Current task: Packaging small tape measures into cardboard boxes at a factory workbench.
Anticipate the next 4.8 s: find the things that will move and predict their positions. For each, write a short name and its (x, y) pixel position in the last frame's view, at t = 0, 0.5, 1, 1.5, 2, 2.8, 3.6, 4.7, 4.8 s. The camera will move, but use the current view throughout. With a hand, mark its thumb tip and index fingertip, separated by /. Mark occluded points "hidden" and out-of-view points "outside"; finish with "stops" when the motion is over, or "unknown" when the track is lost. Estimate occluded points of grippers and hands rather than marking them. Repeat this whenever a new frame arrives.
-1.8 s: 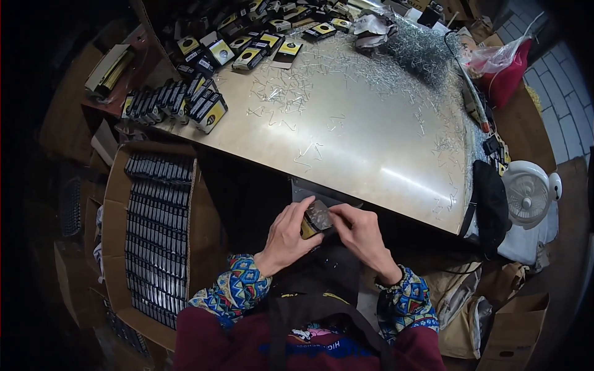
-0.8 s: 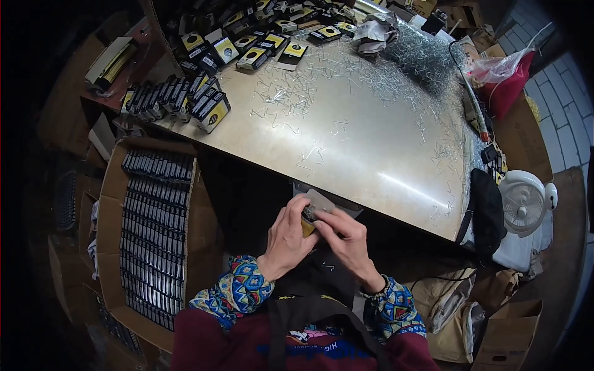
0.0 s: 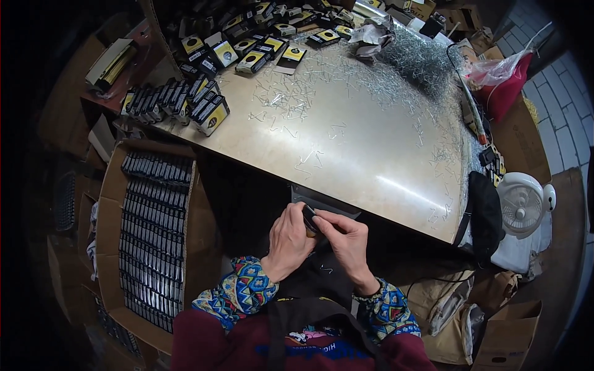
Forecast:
small black and yellow box: (310, 221) (331, 214) (272, 130) hidden hidden (225, 118) stops
small black and yellow box: (291, 58) (291, 58) (291, 58) (296, 62) (313, 73) (294, 263) (294, 252) (306, 228) (306, 227)
bunch of small metal pins: hidden hidden hidden (354, 95) (363, 137) (321, 173) hidden (306, 219) (306, 218)
left hand: (313, 225)/(303, 204) (334, 228)/(323, 193) (270, 138)/(271, 115) (288, 60)/(306, 58) (298, 91)/(303, 65) (297, 253)/(297, 247) (303, 263)/(290, 239) (317, 242)/(299, 207) (315, 241)/(299, 206)
right hand: (317, 221)/(317, 211) (354, 211)/(354, 201) (322, 159)/(320, 140) (344, 99)/(347, 88) (375, 150)/(377, 128) (308, 193)/(313, 167) (307, 261)/(298, 244) (317, 238)/(316, 220) (318, 235)/(318, 221)

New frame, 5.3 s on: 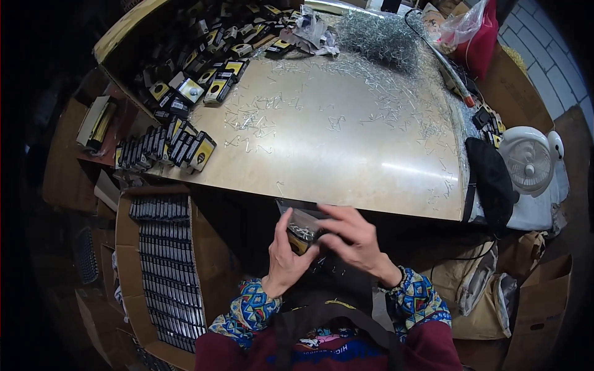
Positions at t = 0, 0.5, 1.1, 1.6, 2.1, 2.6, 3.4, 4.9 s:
small black and yellow box: (301, 237) (308, 234) (307, 240) (307, 234) (299, 223) (305, 217) (301, 228) (216, 147)
left hand: (319, 242)/(289, 208) (323, 244)/(301, 214) (324, 244)/(304, 217) (320, 239)/(302, 215) (312, 228)/(284, 196) (316, 229)/(292, 202) (313, 230)/(293, 209) (215, 140)/(204, 118)
right hand: (324, 238)/(322, 223) (325, 234)/(322, 218) (318, 241)/(319, 224) (319, 240)/(320, 223) (314, 225)/(313, 208) (307, 233)/(314, 218) (308, 232)/(306, 217) (369, 148)/(367, 129)

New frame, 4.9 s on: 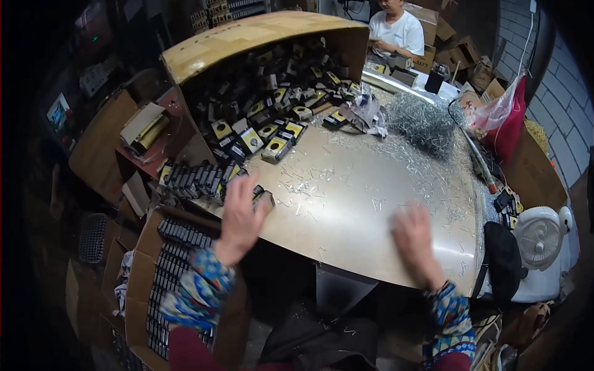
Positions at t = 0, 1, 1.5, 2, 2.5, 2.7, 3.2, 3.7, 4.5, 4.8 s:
small black and yellow box: (277, 148) (275, 243) (287, 304) (293, 313) (319, 327) (320, 327) (318, 320) (300, 321) (320, 299) (323, 301)
bunch of small metal pins: hidden (391, 224) (397, 221) (385, 222) (344, 260) (326, 308) (309, 312) (296, 315) (325, 290) hidden
left hand: (267, 197)/(261, 174) (267, 217)/(286, 229) (276, 290)/(284, 285) (292, 304)/(296, 299) (318, 317)/(321, 310) (319, 316)/(324, 311) (323, 323)/(314, 307) (304, 323)/(297, 308) (329, 312)/(308, 277) (329, 308)/(317, 284)
right hand: (397, 227)/(399, 210) (428, 212)/(434, 203) (350, 211)/(351, 192) (397, 215)/(400, 194) (328, 262)/(335, 241) (337, 297)/(334, 277) (327, 328)/(319, 313) (314, 326)/(310, 311) (340, 291)/(337, 284) (325, 294)/(334, 276)

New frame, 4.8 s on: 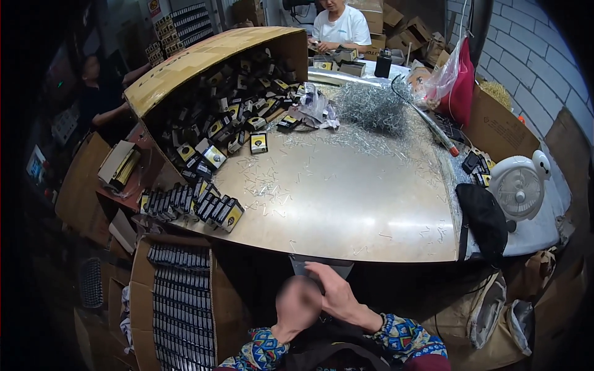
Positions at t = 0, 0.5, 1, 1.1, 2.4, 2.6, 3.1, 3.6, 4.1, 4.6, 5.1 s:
small black and yellow box: (308, 291) (307, 294) (306, 292) (305, 292) (308, 277) (303, 282) (315, 276) (303, 278) (360, 234) (318, 261) (317, 261)
left hand: (318, 299)/(300, 277) (316, 296)/(302, 276) (318, 295)/(300, 278) (317, 296)/(299, 277) (322, 284)/(296, 264) (315, 283)/(298, 267) (324, 283)/(307, 264) (317, 281)/(301, 268) (338, 272)/(313, 240) (333, 269)/(311, 242) (328, 270)/(310, 242)
right hand: (307, 284)/(311, 265) (310, 295)/(310, 282) (310, 291)/(309, 280) (309, 289)/(309, 278) (319, 285)/(318, 272) (313, 281)/(310, 269) (322, 275)/(320, 268) (310, 287)/(311, 277) (364, 243)/(368, 231) (342, 260)/(337, 251) (330, 266)/(328, 256)

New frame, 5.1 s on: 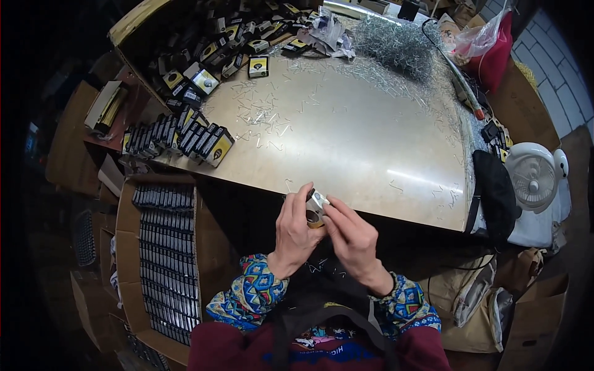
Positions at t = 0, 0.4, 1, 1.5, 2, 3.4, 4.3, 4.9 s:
small black and yellow box: (316, 208) (359, 178) (288, 169) (227, 148) (229, 140) hidden (230, 148) (230, 148)
small black and yellow box: (259, 67) (259, 67) (259, 67) (259, 67) (259, 67) hidden (281, 158) (296, 268)
bunch of small metal pins: hidden hidden hidden hidden hidden hidden (362, 118) (363, 134)
left hand: (327, 219)/(310, 183) (333, 217)/(308, 180) (285, 172)/(281, 154) (201, 171)/(178, 135) (209, 168)/(212, 128) (274, 74)/(264, 65) (300, 167)/(281, 145) (294, 254)/(297, 253)
right hand: (330, 215)/(330, 203) (382, 182)/(380, 172) (347, 213)/(336, 199) (346, 180)/(340, 150) (219, 169)/(236, 117) (370, 108)/(369, 96) (354, 151)/(353, 138) (308, 253)/(307, 264)

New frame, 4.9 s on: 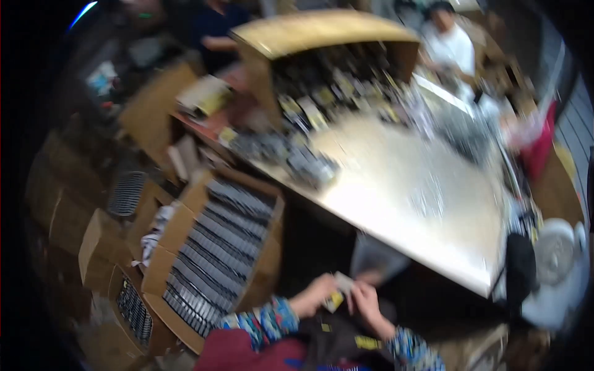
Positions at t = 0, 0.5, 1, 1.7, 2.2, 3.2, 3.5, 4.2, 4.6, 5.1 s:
small black and yellow box: (337, 295) (351, 294) (346, 298) (344, 302) (353, 293) (363, 268) (373, 265) (373, 259) (373, 255) (377, 257)
bunch of small metal pins: (427, 197) (427, 197) (420, 201) (384, 224) (355, 284) (362, 264) (372, 263) (371, 254) (373, 251) (377, 256)
left hand: (339, 283)/(341, 284) (350, 283)/(354, 279) (346, 286)/(352, 284) (344, 292)/(349, 285) (359, 304)/(351, 282) (363, 286)/(362, 246) (369, 282)/(366, 239) (373, 272)/(365, 242) (377, 272)/(366, 237) (374, 274)/(375, 237)
right hand: (353, 284)/(348, 294) (376, 300)/(369, 305) (419, 191)/(423, 182) (375, 234)/(391, 216) (369, 286)/(365, 276) (371, 269)/(373, 264) (383, 260)/(383, 258) (381, 260)/(384, 251) (386, 264)/(389, 257) (391, 257)/(392, 251)

